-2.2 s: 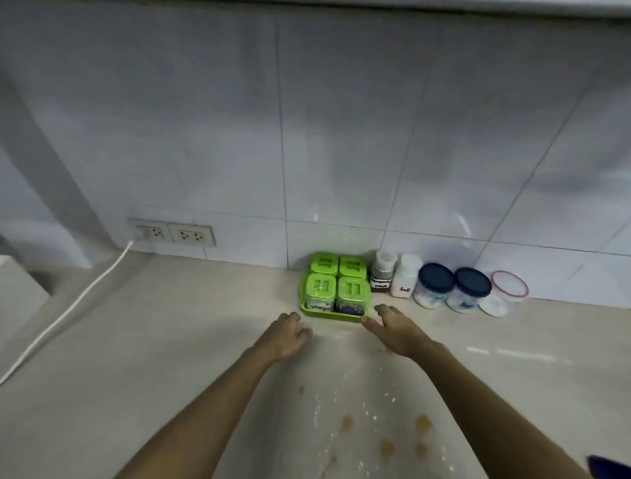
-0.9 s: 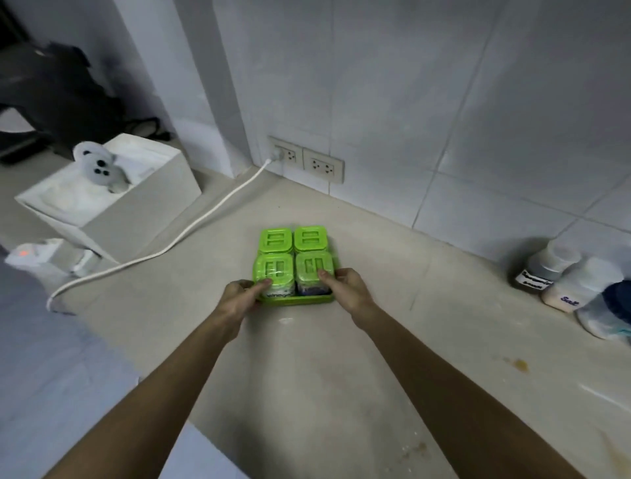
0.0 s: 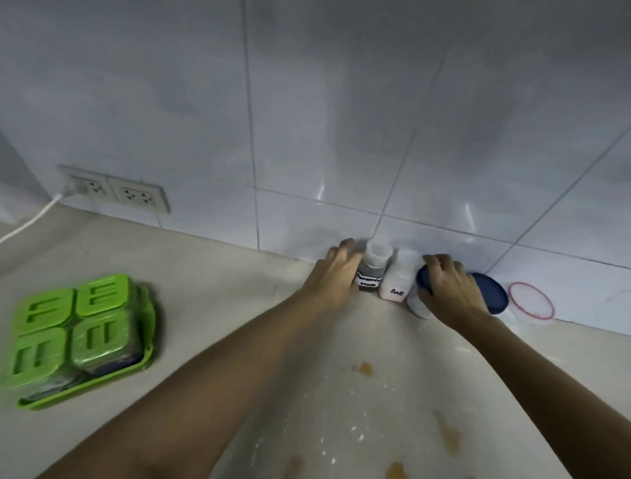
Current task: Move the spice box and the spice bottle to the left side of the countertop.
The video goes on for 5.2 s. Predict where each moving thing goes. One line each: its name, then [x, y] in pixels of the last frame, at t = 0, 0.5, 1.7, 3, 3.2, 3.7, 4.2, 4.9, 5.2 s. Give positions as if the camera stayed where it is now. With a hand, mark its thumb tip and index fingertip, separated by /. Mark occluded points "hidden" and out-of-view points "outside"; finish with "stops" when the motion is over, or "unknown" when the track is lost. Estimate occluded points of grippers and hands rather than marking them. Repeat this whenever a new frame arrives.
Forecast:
dark spice bottle with white cap: [373, 267] [367, 272] [163, 279] [156, 271] stops
white salt bottle: [399, 276] [394, 276] [195, 276] [198, 267] stops
jar with dark blue lid: [422, 294] [422, 294] [422, 294] [418, 289] [357, 294] [182, 319] [178, 316] stops
jar with dark blue lid: [488, 295] [488, 295] [488, 295] [456, 297] [399, 299] [239, 308] [231, 301] stops
clear jar with red-rimmed lid: [527, 306] [527, 306] [527, 306] [527, 306] [527, 306] [527, 306] [527, 306] [527, 306] [508, 309]
left hand: [351, 280]/[358, 253] [362, 262]/[363, 239] [154, 279]/[158, 244] [430, 306]/[419, 267] [370, 312]/[356, 269] [191, 334]/[176, 291] [184, 332]/[171, 303] [446, 390]/[443, 367] [449, 375]/[442, 355]
right hand: [424, 285]/[429, 260] [390, 272]/[398, 247] [184, 270]/[194, 237] [455, 311]/[471, 273] [396, 317]/[407, 274] [226, 328]/[239, 280] [219, 317]/[241, 274] [501, 338]/[523, 325] [498, 315]/[531, 289]

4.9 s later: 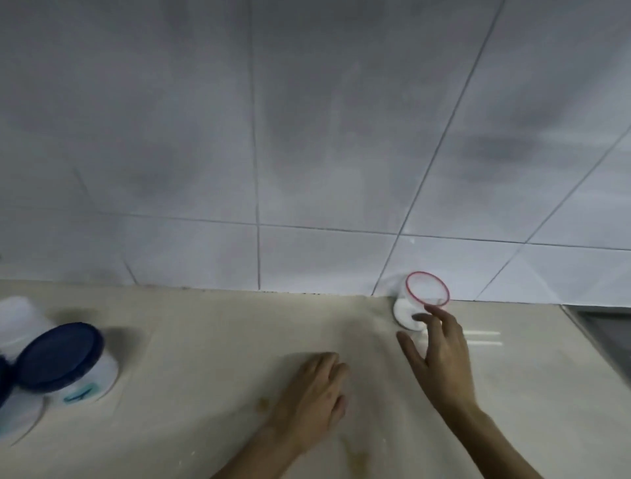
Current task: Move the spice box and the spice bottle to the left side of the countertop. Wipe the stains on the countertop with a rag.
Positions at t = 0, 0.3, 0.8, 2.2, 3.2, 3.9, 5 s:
clear jar with red-rimmed lid: [420, 300] [414, 300] [348, 317] [11, 450] stops
left hand: [349, 407]/[347, 381] [358, 387]/[352, 365] [264, 397]/[268, 381] outside outside outside outside
right hand: [399, 336]/[418, 317] [401, 310]/[427, 277] [318, 348]/[340, 295] outside outside outside outside

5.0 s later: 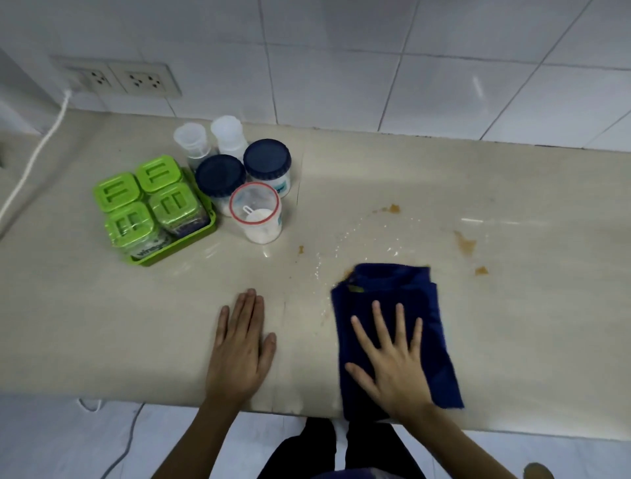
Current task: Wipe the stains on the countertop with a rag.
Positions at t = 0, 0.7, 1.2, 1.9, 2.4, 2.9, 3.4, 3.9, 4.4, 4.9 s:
dark blue rag: [394, 338] [325, 330] [363, 288] [312, 275] [330, 264] [418, 269] [499, 269] [513, 269] [457, 256] [421, 269]
left hand: [266, 334]/[256, 299] [259, 330]/[256, 299] [260, 330]/[256, 298] [259, 331]/[257, 299] [260, 331]/[256, 298] [291, 323]/[284, 296] [300, 311]/[291, 287] stops
right hand: [339, 360]/[348, 316] [280, 372]/[288, 317] [321, 309]/[338, 271] [288, 300]/[289, 271] [305, 286]/[307, 260] [383, 277]/[395, 253] [444, 266]/[464, 246] [479, 272]/[496, 252] [447, 271]/[454, 246] [409, 288]/[402, 259]

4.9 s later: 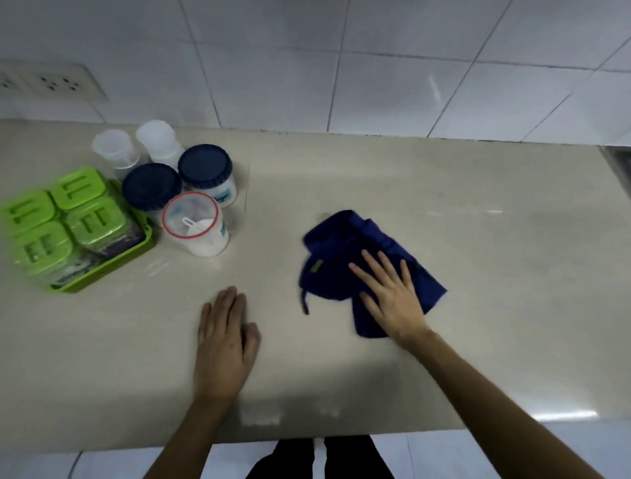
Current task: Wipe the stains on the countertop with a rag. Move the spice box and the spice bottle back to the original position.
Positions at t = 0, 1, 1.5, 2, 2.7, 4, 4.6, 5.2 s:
clear jar with red-rimmed lid: [195, 223] [195, 223] [195, 223] [195, 223] [195, 223] [195, 223] [228, 229] [456, 159]
dark blue rag: [367, 274] [306, 326] [402, 304] [338, 316] [477, 313] [487, 291] stops
left hand: [247, 325]/[238, 300] [230, 319]/[232, 302] [241, 321]/[232, 305] [262, 326]/[253, 307] [396, 341]/[380, 316] [192, 324]/[189, 308] [181, 318]/[176, 301] [385, 225]/[384, 220]
right hand: [363, 292]/[355, 262] [283, 369]/[282, 329] [360, 329]/[369, 296] [334, 354]/[333, 316] [502, 344]/[501, 311] [242, 291]/[253, 246] [202, 255]/[223, 209] [441, 152]/[480, 126]

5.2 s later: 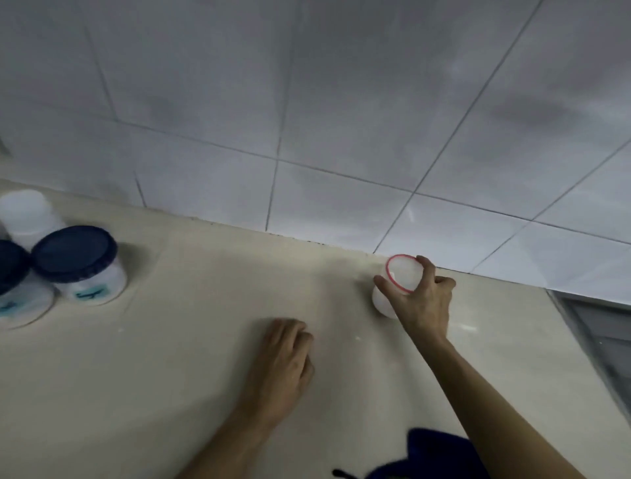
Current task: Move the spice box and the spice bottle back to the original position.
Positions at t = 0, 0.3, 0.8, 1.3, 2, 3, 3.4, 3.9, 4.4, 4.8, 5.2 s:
dark spice bottle with white cap: outside outside outside outside outside outside outside outside outside outside [56, 254]
white salt bottle: [30, 215] [30, 215] [30, 215] [30, 215] [30, 215] [30, 215] [30, 215] [30, 215] [30, 215] [41, 239] [139, 246]
jar with dark blue lid: [16, 284] [16, 284] [16, 284] [16, 284] outside [302, 282] [315, 254] [345, 243] [334, 247] stops
jar with dark blue lid: [82, 264] [82, 264] [82, 264] [82, 264] [91, 263] [370, 278] [365, 259] [380, 253] [392, 253] stops
clear jar with red-rimmed lid: [398, 284] [420, 277] [423, 262] stops
left hand: [304, 357]/[305, 349] [310, 349]/[312, 339] [315, 349]/[314, 337] [190, 377]/[199, 359] outside [316, 303]/[296, 258] [323, 270]/[309, 229] [344, 256]/[326, 218] [46, 272]/[51, 268] outside [36, 247]/[44, 206]
right hand: [376, 278]/[420, 256] [407, 286]/[442, 255] [415, 276]/[436, 248] [297, 318]/[306, 281] [64, 288]/[75, 232] [364, 296]/[379, 262] [365, 271]/[378, 243] [375, 269]/[391, 241] [156, 288]/[161, 264] [1, 225]/outside [102, 237]/[101, 200]

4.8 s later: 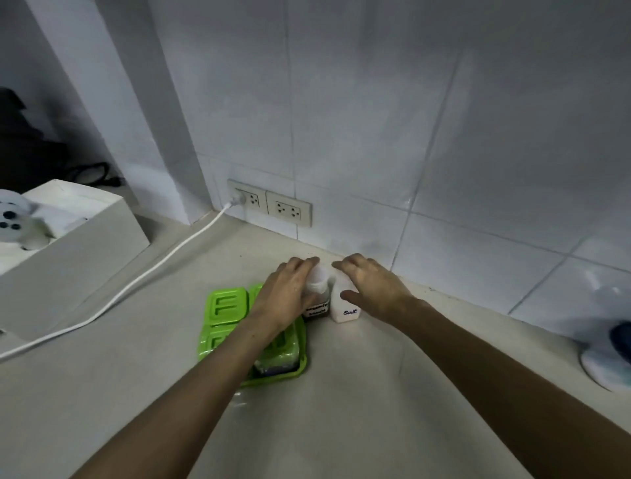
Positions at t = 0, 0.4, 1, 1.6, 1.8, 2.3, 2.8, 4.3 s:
green spice box tray: [248, 334] [248, 334] [248, 334] [248, 334] [248, 334] [248, 334] [261, 331] [452, 316]
dark spice bottle with white cap: [317, 293] [360, 315] [521, 316] [532, 313] stops
white salt bottle: [344, 298] [408, 315] [556, 328] [553, 326] [564, 332] stops
left hand: [319, 293]/[316, 259] [372, 315]/[375, 282] [551, 320]/[555, 292] [546, 323]/[562, 283] [486, 378]/[488, 356] [230, 411]/[241, 417] [210, 347]/[219, 350] [428, 302]/[426, 314]
right hand: [342, 291]/[336, 258] [417, 315]/[413, 282] [592, 325]/[606, 300] [613, 344]/[626, 311] [571, 379]/[573, 362] [319, 363]/[326, 354] [288, 331]/[291, 344] [504, 324]/[497, 345]

